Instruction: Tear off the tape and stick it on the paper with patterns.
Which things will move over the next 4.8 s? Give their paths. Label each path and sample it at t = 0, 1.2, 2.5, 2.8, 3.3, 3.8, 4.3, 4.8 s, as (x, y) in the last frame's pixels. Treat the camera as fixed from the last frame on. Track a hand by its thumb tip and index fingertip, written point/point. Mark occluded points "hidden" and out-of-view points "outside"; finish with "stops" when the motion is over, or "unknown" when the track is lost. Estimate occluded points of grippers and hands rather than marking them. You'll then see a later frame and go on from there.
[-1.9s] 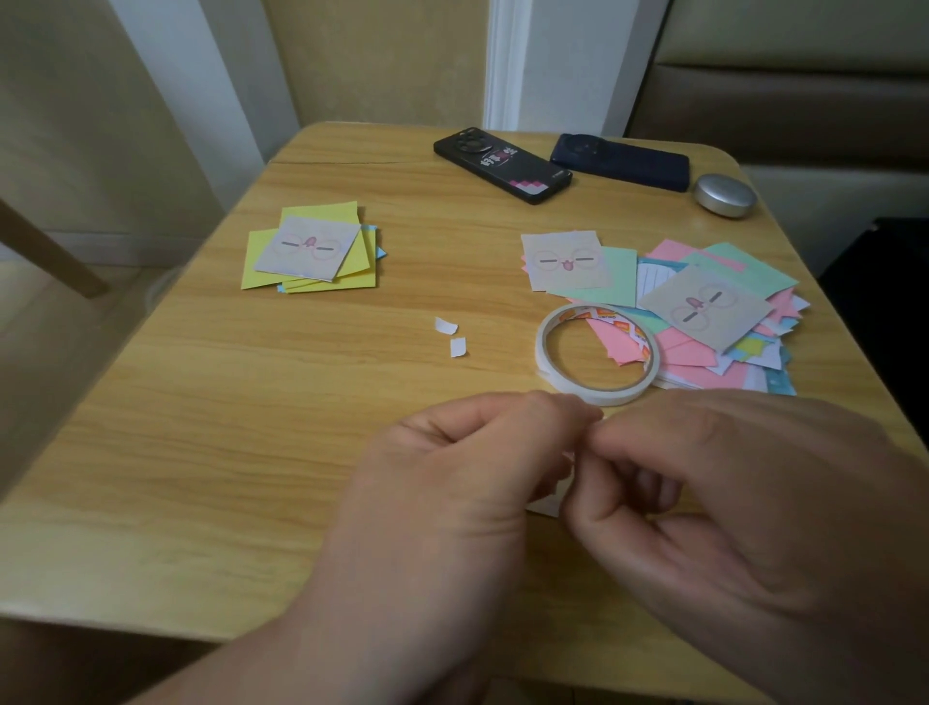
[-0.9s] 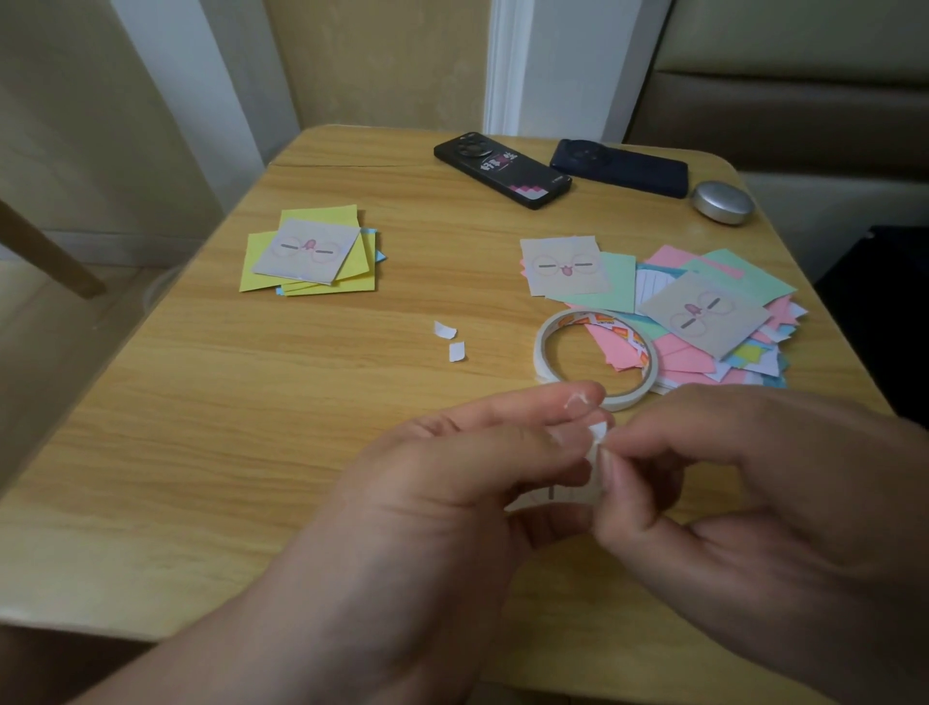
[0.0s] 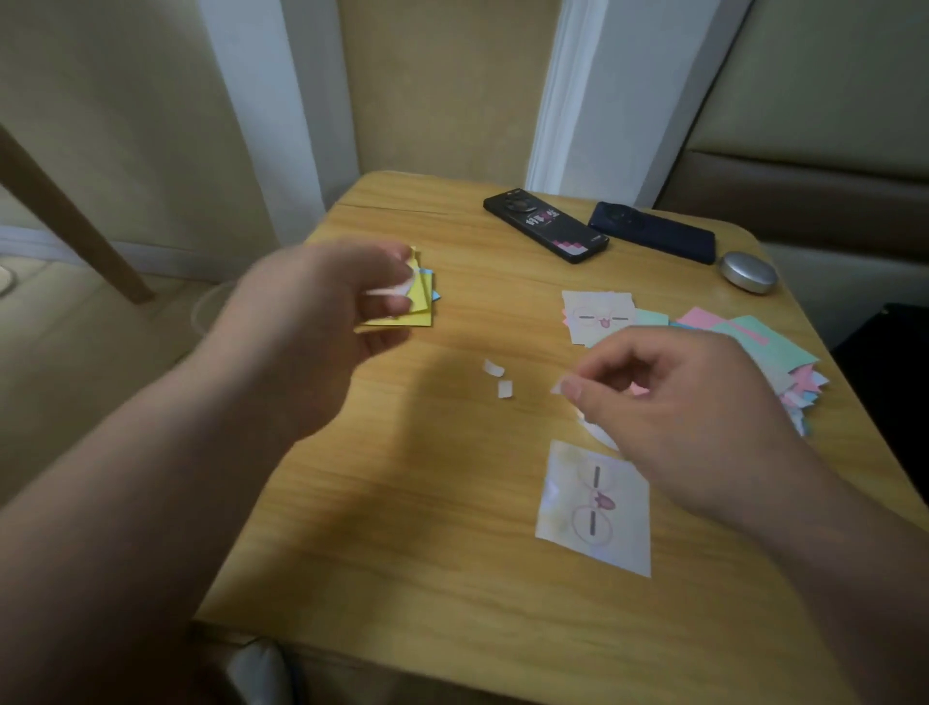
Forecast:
square paper with face pattern: (597, 506) (611, 527) (675, 428) (715, 427) (739, 385) (781, 426) (796, 434) (823, 439)
left hand: (398, 267)/(413, 257) (568, 450)/(570, 429) (662, 539)/(613, 422) (667, 378)/(641, 301) (642, 365)/(637, 279) (653, 399)/(680, 334) (677, 403)/(710, 351) (679, 407)/(716, 385)
right hand: (564, 380)/(570, 390) (595, 549)/(617, 460) (626, 452)/(657, 469) (630, 390)/(634, 397) (686, 361)/(651, 341) (757, 401)/(665, 381) (725, 433)/(648, 396) (766, 435)/(676, 404)

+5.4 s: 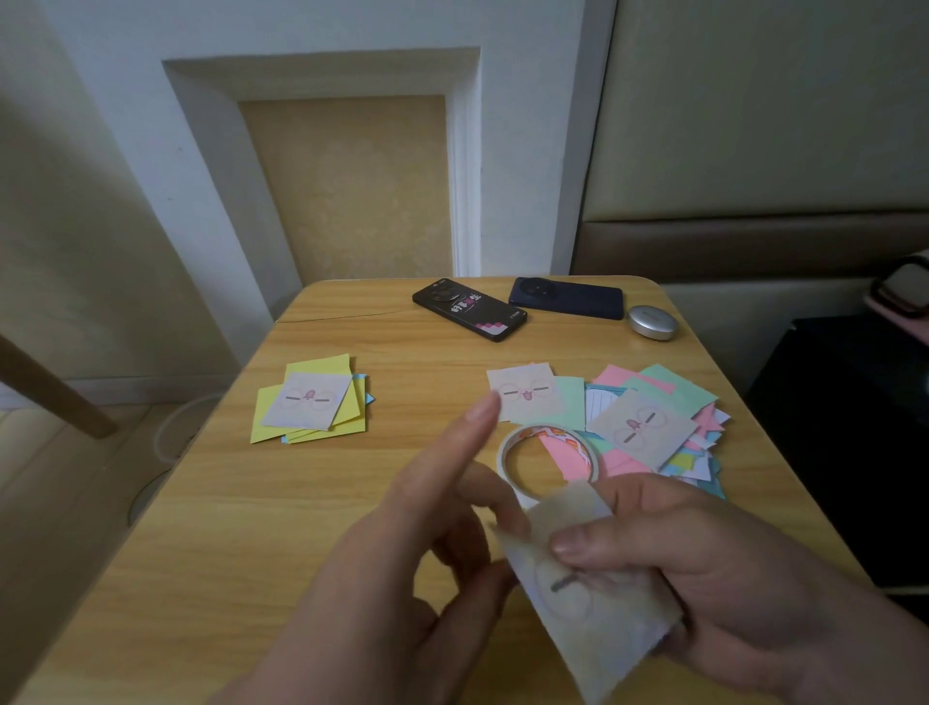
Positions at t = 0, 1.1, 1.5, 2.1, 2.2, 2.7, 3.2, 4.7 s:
white tape roll: (547, 462) (547, 462) (547, 462) (509, 465) (498, 457) (497, 505) (535, 545) (549, 453)
square paper with face pattern: (592, 584) (541, 594) (539, 588) (543, 604) stops
small white tape piece: hidden hidden hidden hidden hidden hidden (521, 449) (413, 462)
left hand: (510, 559)/(510, 392) (495, 586)/(480, 436) (488, 567)/(470, 525) (463, 480)/(449, 478) (468, 484)/(454, 456) (497, 507)/(494, 480) (509, 544)/(511, 424) (435, 493)/(435, 470)
right hand: (549, 575)/(511, 561) (501, 598)/(498, 592) (495, 571)/(555, 541) (502, 486)/(520, 506) (498, 484)/(514, 503) (510, 513)/(503, 518) (530, 470)/(507, 482) (526, 467)/(516, 349)

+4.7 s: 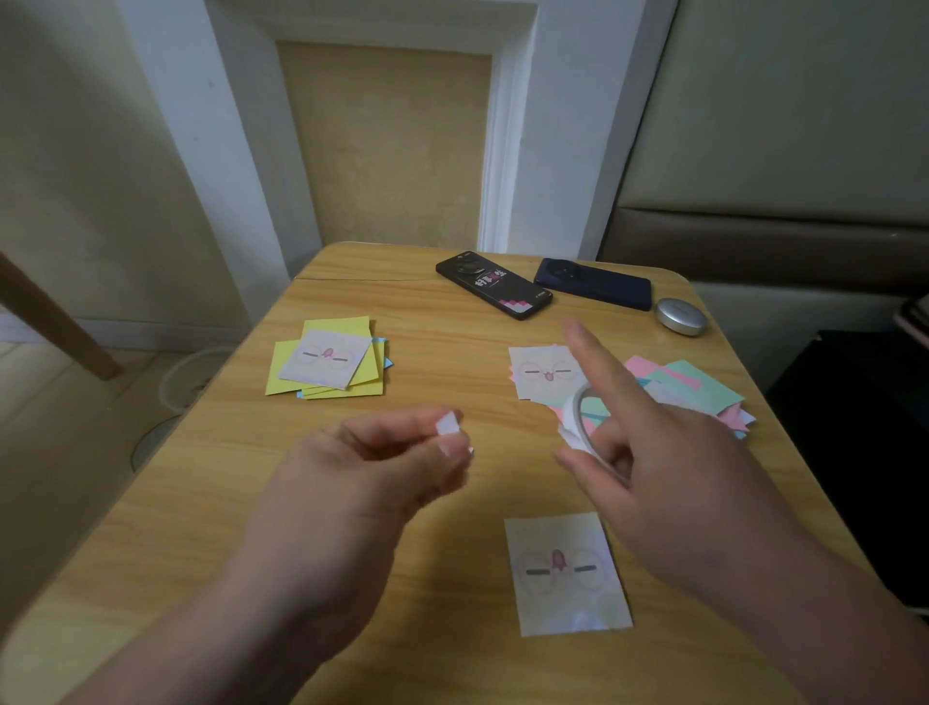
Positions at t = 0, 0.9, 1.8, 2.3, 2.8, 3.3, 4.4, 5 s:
white tape roll: (588, 429) (561, 440) stops
small white tape piece: (447, 423) (552, 505) (591, 485) (601, 481) (601, 490) (601, 492) hidden hidden
left hand: (469, 457)/(468, 434) (558, 553)/(564, 481) (486, 482)/(588, 486) (483, 480)/(595, 479) (494, 493)/(597, 485) (494, 492)/(595, 484) (410, 421)/(411, 398) (387, 368)/(414, 396)
right hand: (556, 443)/(566, 317) (552, 539)/(547, 552) (590, 519)/(563, 544) (592, 512)/(572, 535) (606, 514)/(581, 528) (605, 518)/(583, 533) (474, 426)/(474, 435) (538, 484)/(548, 467)

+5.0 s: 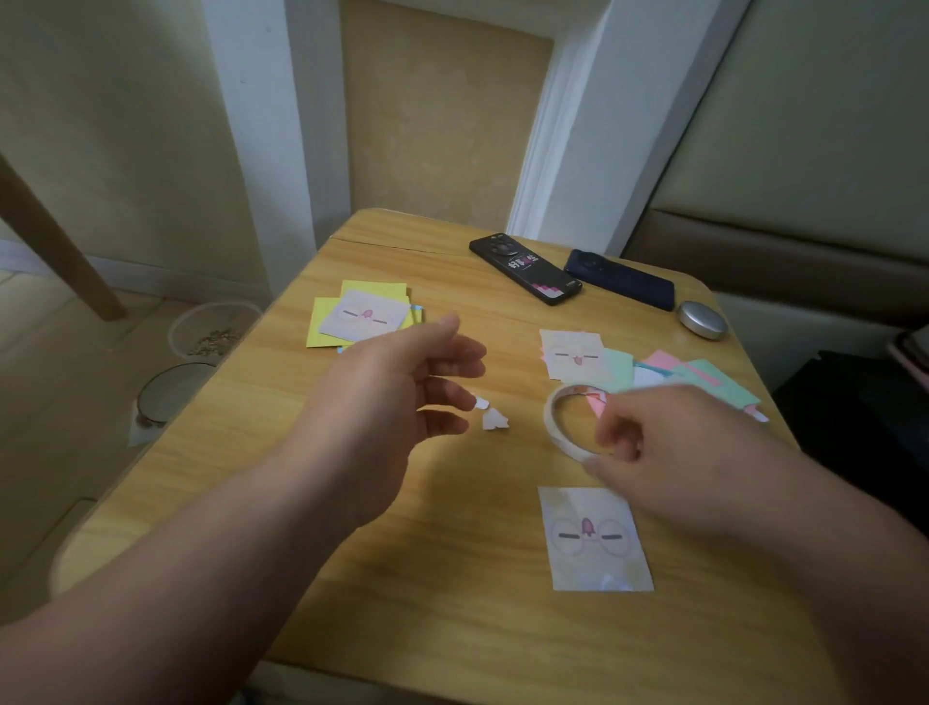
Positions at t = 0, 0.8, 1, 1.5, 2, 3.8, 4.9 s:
square paper with face pattern: (592, 538) (636, 509) (636, 525) (623, 504) (662, 531) (735, 573) (657, 526)
left hand: (459, 328)/(482, 358) (592, 504)/(602, 458) (609, 511)/(610, 461) (596, 499)/(587, 419) (593, 515)/(634, 461) (644, 529)/(774, 458) (616, 490)/(609, 471)
right hand: (581, 455)/(590, 441) (631, 475)/(646, 414) (615, 487)/(627, 417) (612, 486)/(578, 475) (667, 518)/(594, 501) (700, 554)/(733, 569) (638, 532)/(599, 500)

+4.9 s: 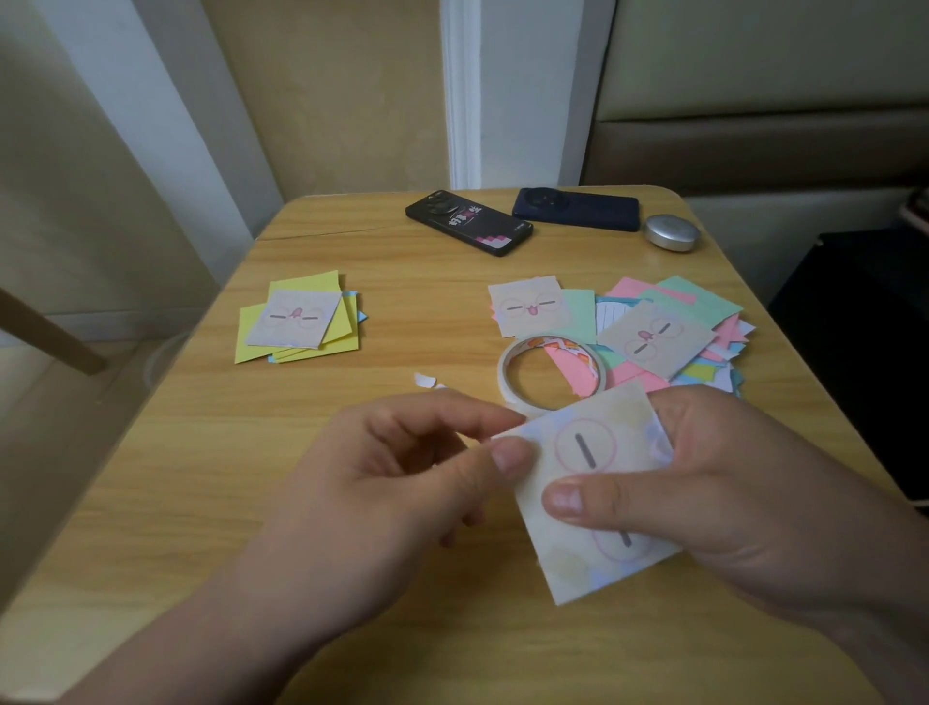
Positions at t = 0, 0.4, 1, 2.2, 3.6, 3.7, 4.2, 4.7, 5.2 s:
square paper with face pattern: (592, 490) (588, 503) (615, 485) (631, 418) (534, 407) (535, 415) (521, 506) (499, 458) (485, 427)
square paper with face pattern: (655, 339) (655, 339) (655, 339) (655, 339) (655, 339) (655, 339) (658, 330) (679, 321) (675, 303)
left hand: (515, 466)/(525, 439) (531, 478)/(537, 443) (513, 454)/(548, 397) (549, 479)/(555, 496) (526, 457)/(505, 471) (522, 436)/(494, 459) (529, 476)/(511, 475) (492, 413)/(488, 422) (465, 422)/(477, 383)
right hand: (560, 506)/(522, 474) (554, 519)/(503, 477) (578, 479)/(518, 458) (602, 383)/(595, 394) (541, 424)/(531, 448) (521, 455)/(526, 493) (644, 348)/(686, 318) (686, 310)/(685, 297) (696, 328)/(686, 314)

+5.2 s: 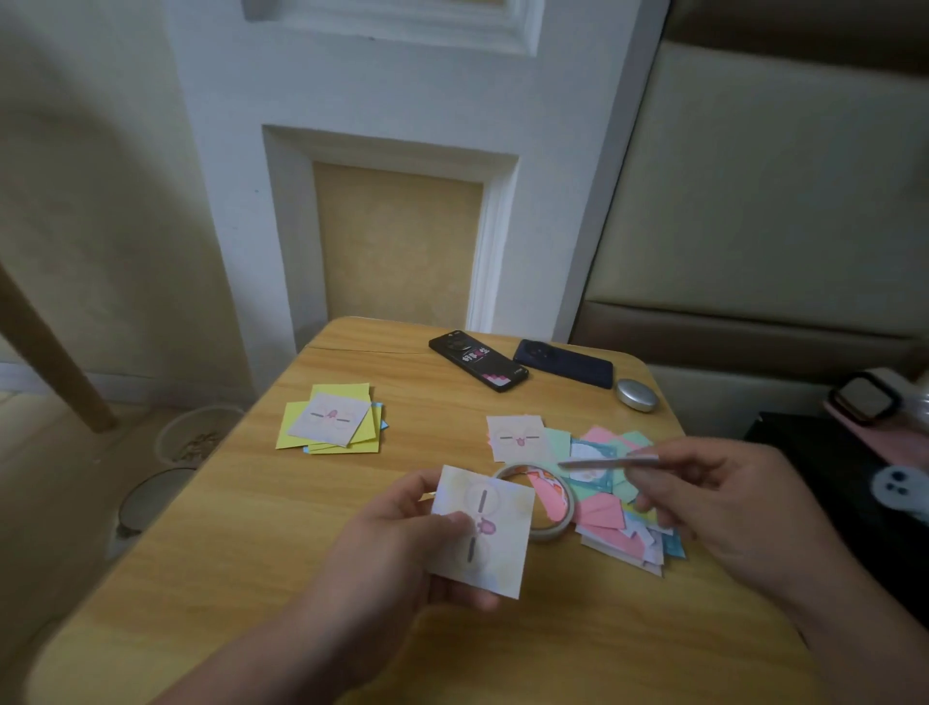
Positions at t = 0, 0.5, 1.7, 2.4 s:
square paper with face pattern: (480, 531) (487, 535) (481, 564) (488, 589)
square paper with face pattern: (610, 462) (569, 572) (508, 527) (531, 549)
left hand: (466, 524)/(479, 496) (478, 527)/(489, 513) (478, 529)/(490, 499) (491, 530)/(477, 526)
right hand: (632, 479)/(624, 469) (573, 534)/(561, 508) (526, 538)/(524, 531) (555, 552)/(548, 531)

